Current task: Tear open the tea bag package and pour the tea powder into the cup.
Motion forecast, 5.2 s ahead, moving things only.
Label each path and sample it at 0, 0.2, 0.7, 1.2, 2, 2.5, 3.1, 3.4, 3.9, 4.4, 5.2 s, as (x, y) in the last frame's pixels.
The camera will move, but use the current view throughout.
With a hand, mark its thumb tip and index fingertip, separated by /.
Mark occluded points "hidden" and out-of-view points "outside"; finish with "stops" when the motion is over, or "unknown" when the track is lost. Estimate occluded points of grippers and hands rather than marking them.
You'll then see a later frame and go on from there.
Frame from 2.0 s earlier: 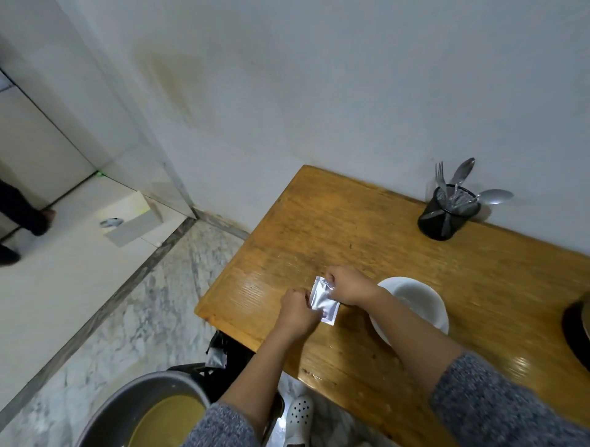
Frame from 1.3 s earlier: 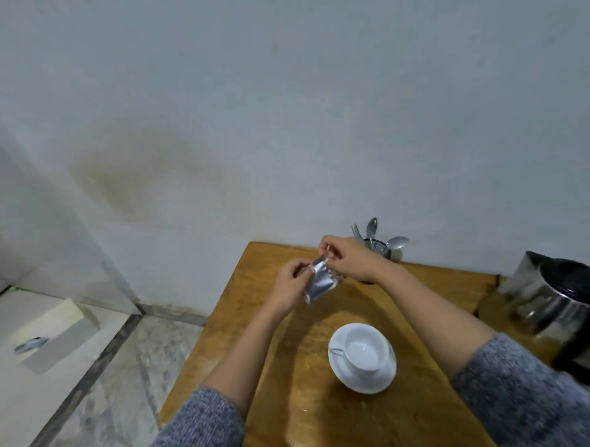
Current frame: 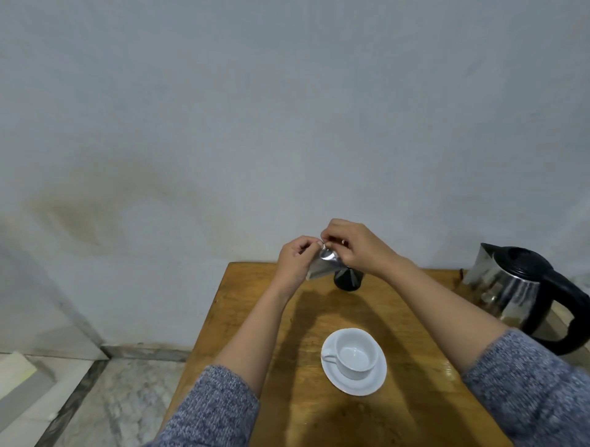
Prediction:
silver foil tea packet: (324, 262) (317, 259) (311, 262) (307, 261) (210, 280) (185, 339) (268, 305) (333, 295) (373, 334) (358, 336) (354, 339)
narrow silver foil strip: hidden hidden hidden hidden (247, 298) (244, 397) stops
left hand: (320, 244)/(326, 247) (312, 242)/(316, 242) (307, 243)/(312, 245) (304, 241)/(309, 245) (201, 266)/(206, 266) (177, 323)/(180, 321) (259, 293)/(261, 292) (322, 287)/(321, 283) (362, 326)/(368, 308) (348, 329)/(350, 329) (345, 339)/(345, 339)
right hand: (329, 243)/(326, 248) (322, 239)/(319, 242) (316, 242)/(313, 245) (310, 244)/(304, 248) (251, 290)/(248, 297) (257, 372)/(248, 377) (264, 327)/(264, 319) (333, 308)/(334, 306) (379, 338)/(378, 335) (368, 329)/(366, 335) (356, 337)/(361, 334)

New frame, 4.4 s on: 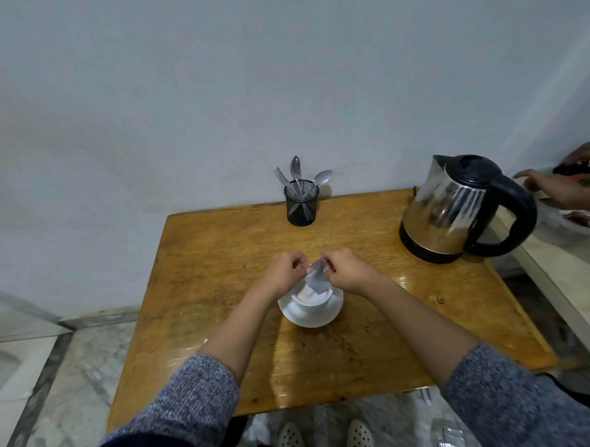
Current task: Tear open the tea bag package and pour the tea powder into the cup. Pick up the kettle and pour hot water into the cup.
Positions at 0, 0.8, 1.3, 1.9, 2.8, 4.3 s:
silver foil tea packet: (318, 276) (314, 279) (312, 276) (311, 275) (227, 316) (238, 327)
left hand: (309, 269)/(310, 270) (306, 281)/(306, 279) (302, 276)/(303, 276) (302, 274)/(304, 273) (212, 330)/(214, 328) (293, 289)/(302, 296)
right hand: (329, 267)/(327, 273) (316, 276)/(322, 272) (319, 269)/(319, 269) (317, 270)/(321, 269) (237, 317)/(235, 309) (548, 193)/(526, 193)

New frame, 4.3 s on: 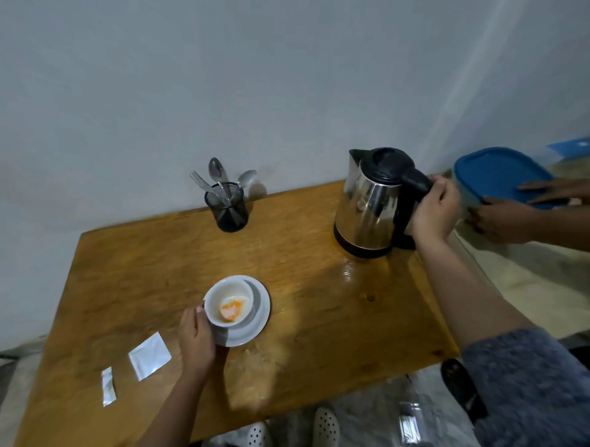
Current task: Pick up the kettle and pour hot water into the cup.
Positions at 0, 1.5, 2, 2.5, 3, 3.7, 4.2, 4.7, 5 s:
steel electric kettle with black handle: (376, 203) (286, 248) (281, 274) (286, 277) (285, 280) stops
left hand: (201, 309)/(213, 314) (203, 307)/(215, 307) (203, 305)/(213, 306) stops
right hand: (442, 181)/(426, 181) (330, 185)/(329, 216) (296, 204)/(310, 229) (286, 213)/(296, 238) (289, 215)/(299, 239) (285, 220)/(296, 245) stops

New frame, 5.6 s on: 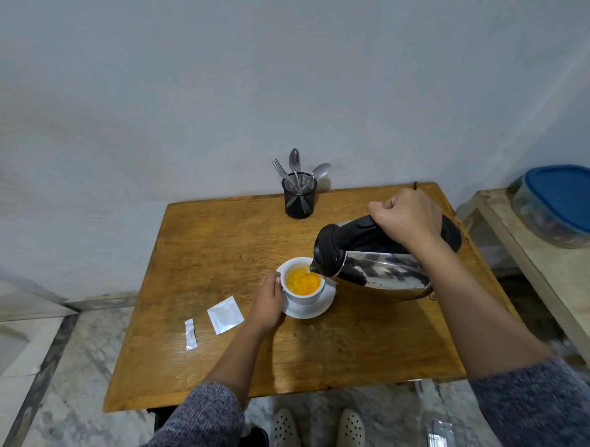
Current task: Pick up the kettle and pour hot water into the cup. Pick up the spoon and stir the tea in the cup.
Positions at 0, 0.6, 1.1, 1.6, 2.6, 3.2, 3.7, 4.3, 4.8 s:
steel electric kettle with black handle: (375, 260) (376, 260) (376, 259) (382, 257) (465, 207) (449, 206) stops
right hand: (378, 202)/(391, 223) (377, 202)/(391, 223) (378, 201)/(391, 222) (404, 200)/(419, 221) (574, 201)/(568, 208) (539, 209)/(527, 214) (525, 205)/(515, 212) (482, 159)/(473, 152) (312, 181)/(305, 180)

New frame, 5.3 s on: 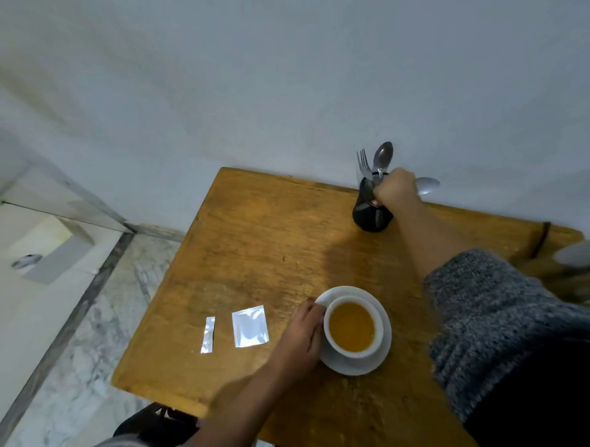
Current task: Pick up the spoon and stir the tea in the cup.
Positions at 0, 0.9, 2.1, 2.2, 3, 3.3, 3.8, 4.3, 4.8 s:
metal spoon: (380, 174) (392, 272) (356, 332) (361, 337) (367, 328) (347, 331) (363, 334) (360, 320) (352, 321)
left hand: (325, 317)/(337, 307) (325, 316)/(337, 314) (323, 316)/(333, 314) (323, 316)/(334, 312) (323, 317)/(335, 316) (324, 317)/(336, 322) (324, 316)/(335, 313) stops
right hand: (383, 193)/(387, 194) (422, 276)/(406, 281) (357, 332)/(354, 330) (355, 332)/(357, 334) (357, 318)/(358, 318) (344, 322)/(344, 324) (358, 319)/(357, 322) (354, 313)/(355, 313) (348, 311)/(347, 311)

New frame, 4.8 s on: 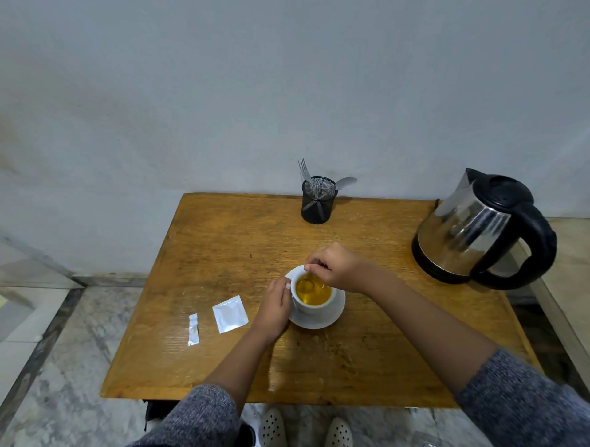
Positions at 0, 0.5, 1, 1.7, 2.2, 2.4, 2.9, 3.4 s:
metal spoon: (311, 276) (318, 279) (315, 266) (358, 236) (373, 275) (366, 285) (363, 289) (363, 289)
left hand: (290, 283)/(300, 283) (290, 284)/(299, 285) (291, 283)/(299, 281) (290, 284)/(299, 284) (290, 283)/(299, 284) (290, 283)/(299, 284) (292, 283)/(298, 280) (271, 302)/(266, 282)
right hand: (305, 264)/(305, 269) (313, 259)/(314, 270) (312, 243)/(317, 259) (389, 218)/(382, 223) (383, 288)/(381, 280) (368, 304)/(370, 295) (366, 312)/(366, 305) (374, 307)/(381, 287)

